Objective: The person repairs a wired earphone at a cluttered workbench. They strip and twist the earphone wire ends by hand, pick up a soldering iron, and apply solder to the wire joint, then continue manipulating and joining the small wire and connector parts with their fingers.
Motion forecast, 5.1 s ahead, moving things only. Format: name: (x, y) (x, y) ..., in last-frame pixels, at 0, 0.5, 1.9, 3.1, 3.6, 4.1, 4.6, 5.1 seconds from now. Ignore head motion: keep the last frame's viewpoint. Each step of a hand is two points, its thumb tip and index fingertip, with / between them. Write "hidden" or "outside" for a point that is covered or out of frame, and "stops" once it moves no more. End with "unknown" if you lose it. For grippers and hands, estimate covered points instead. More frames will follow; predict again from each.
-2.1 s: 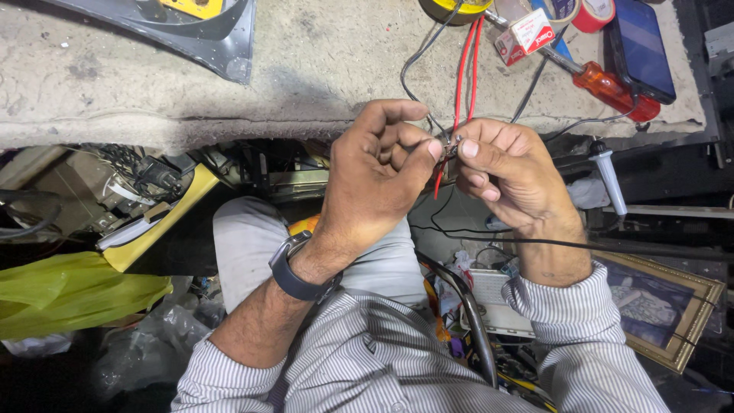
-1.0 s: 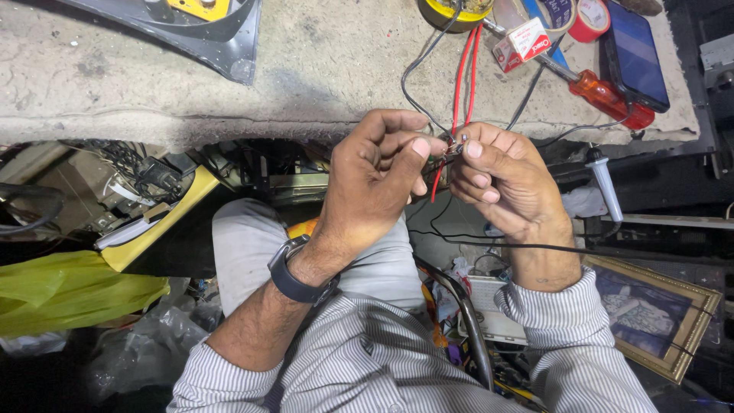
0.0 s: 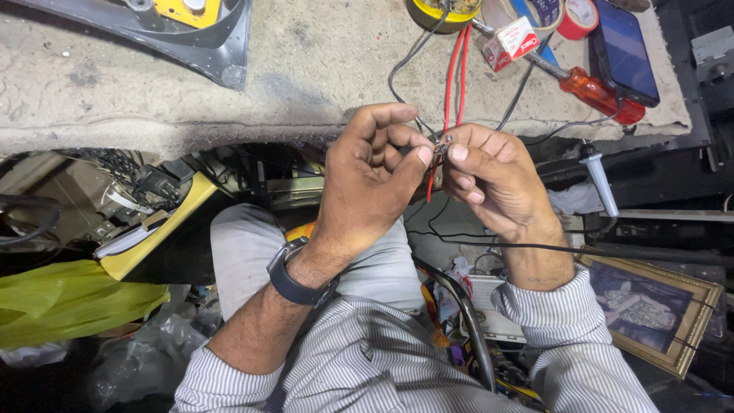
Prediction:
black wired earphones with stripped wire ends: (439, 147) (436, 151) (436, 150) (425, 152) (433, 152) (441, 149) stops
left hand: (422, 152)/(412, 114) (421, 155)/(412, 123) (420, 166)/(411, 129) (409, 157)/(403, 127) (419, 147)/(405, 116) (416, 152)/(405, 119) (426, 168)/(416, 126) (425, 157)/(412, 124)

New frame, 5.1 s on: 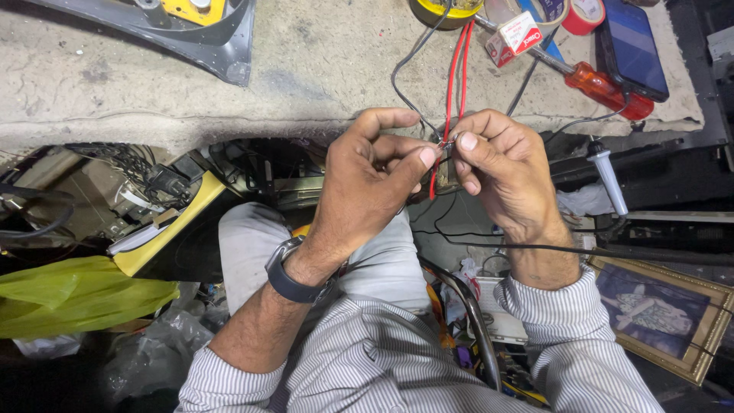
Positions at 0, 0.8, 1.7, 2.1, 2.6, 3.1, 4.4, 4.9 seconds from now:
black wired earphones with stripped wire ends: (444, 145) (440, 147) (439, 152) (443, 151) (440, 154) (452, 115) (446, 108) (449, 116)
left hand: (426, 153)/(414, 120) (427, 156)/(415, 117) (425, 154)/(413, 117) (427, 157)/(418, 121) (426, 154)/(418, 119) (421, 119)/(447, 99) (428, 104)/(430, 71) (438, 125)/(435, 68)
right hand: (468, 136)/(458, 136) (454, 151)/(461, 126) (456, 153)/(474, 121) (458, 152)/(477, 119) (457, 154)/(479, 120) (470, 110)/(493, 71) (466, 110)/(482, 65) (468, 114)/(479, 69)

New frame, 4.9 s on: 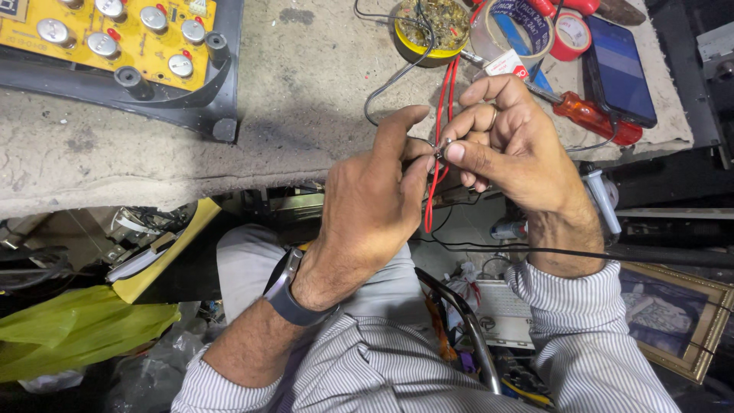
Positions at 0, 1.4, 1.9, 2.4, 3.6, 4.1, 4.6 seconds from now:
black wired earphones with stripped wire ends: (438, 151) (394, 153) (381, 161) (377, 168) (399, 165) (396, 152) (403, 153)
left hand: (428, 163)/(421, 110) (383, 165)/(372, 143) (371, 175)/(354, 154) (365, 179)/(346, 160) (387, 173)/(374, 155) (389, 167)/(377, 151) (396, 165)/(379, 147)
right hand: (457, 147)/(466, 101) (711, 162)/(656, 173) outside/(655, 400) outside/(697, 412) (486, 105)/(501, 84) unknown

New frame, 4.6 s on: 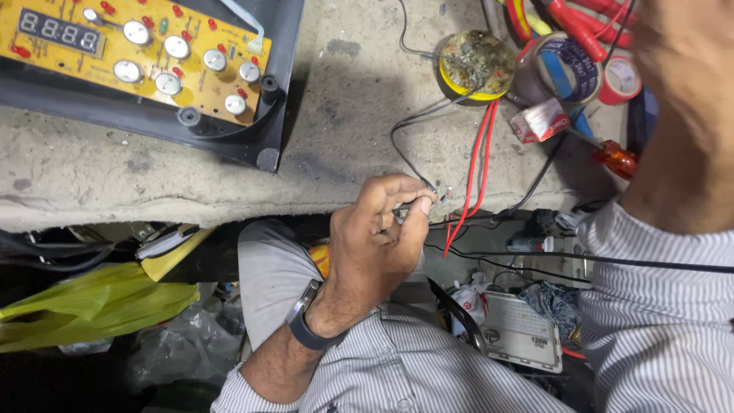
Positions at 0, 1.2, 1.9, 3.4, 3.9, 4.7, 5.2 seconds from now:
black wired earphones with stripped wire ends: (434, 190) (432, 187) (437, 191) (416, 176) (417, 171) (426, 190) (448, 195)
left hand: (426, 201)/(411, 184) (427, 206)/(413, 186) (428, 203)/(415, 186) (433, 214)/(433, 204) (444, 222)/(442, 210) (426, 214)/(424, 198) (434, 211)/(431, 194)
right hand: (624, 7)/outside (483, 100)/(494, 64) (558, 118)/(572, 88) unknown

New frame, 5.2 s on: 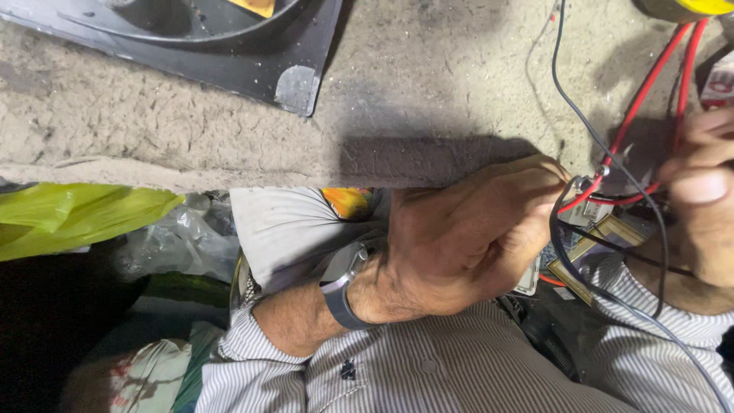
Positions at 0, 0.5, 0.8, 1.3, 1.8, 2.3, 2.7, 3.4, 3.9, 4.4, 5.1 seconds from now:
black wired earphones with stripped wire ends: (579, 184) (582, 201) (590, 200) (600, 195) (601, 195) (597, 201) (605, 200) (584, 211) stops
left hand: (542, 198)/(552, 177) (556, 224)/(546, 188) (571, 207)/(540, 190) (589, 200)/(558, 185) (591, 197)/(568, 184) (585, 204)/(557, 183) (582, 203)/(562, 177) (562, 214)/(535, 192) (556, 214)/(533, 191) stops
right hand: (630, 210)/(682, 116) (602, 207)/(697, 119) (596, 203)/(690, 128) (601, 196)/(686, 132) (602, 198)/(686, 129) (601, 199)/(700, 125) (595, 208)/(707, 93) (589, 222)/(654, 142) (586, 212)/(691, 159) (585, 210)/(693, 164) (589, 214)/(693, 169)

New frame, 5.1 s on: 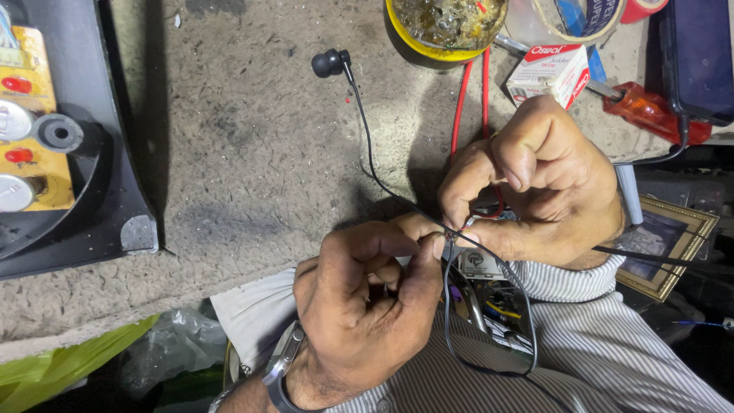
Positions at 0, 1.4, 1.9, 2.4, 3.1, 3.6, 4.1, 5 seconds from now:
black wired earphones with stripped wire ends: (450, 234) (453, 230) (439, 217) (374, 146) (397, 229) (413, 228) (393, 208) (365, 201)
left hand: (432, 247)/(396, 237) (437, 242)/(399, 237) (432, 231)/(406, 222) (427, 211)/(412, 204) (394, 242)/(368, 250) (383, 235)/(357, 247) (365, 230)/(336, 241) (341, 217)/(308, 232)
right hand: (466, 232)/(519, 175) (469, 233)/(504, 165) (536, 157)/(572, 90) unknown

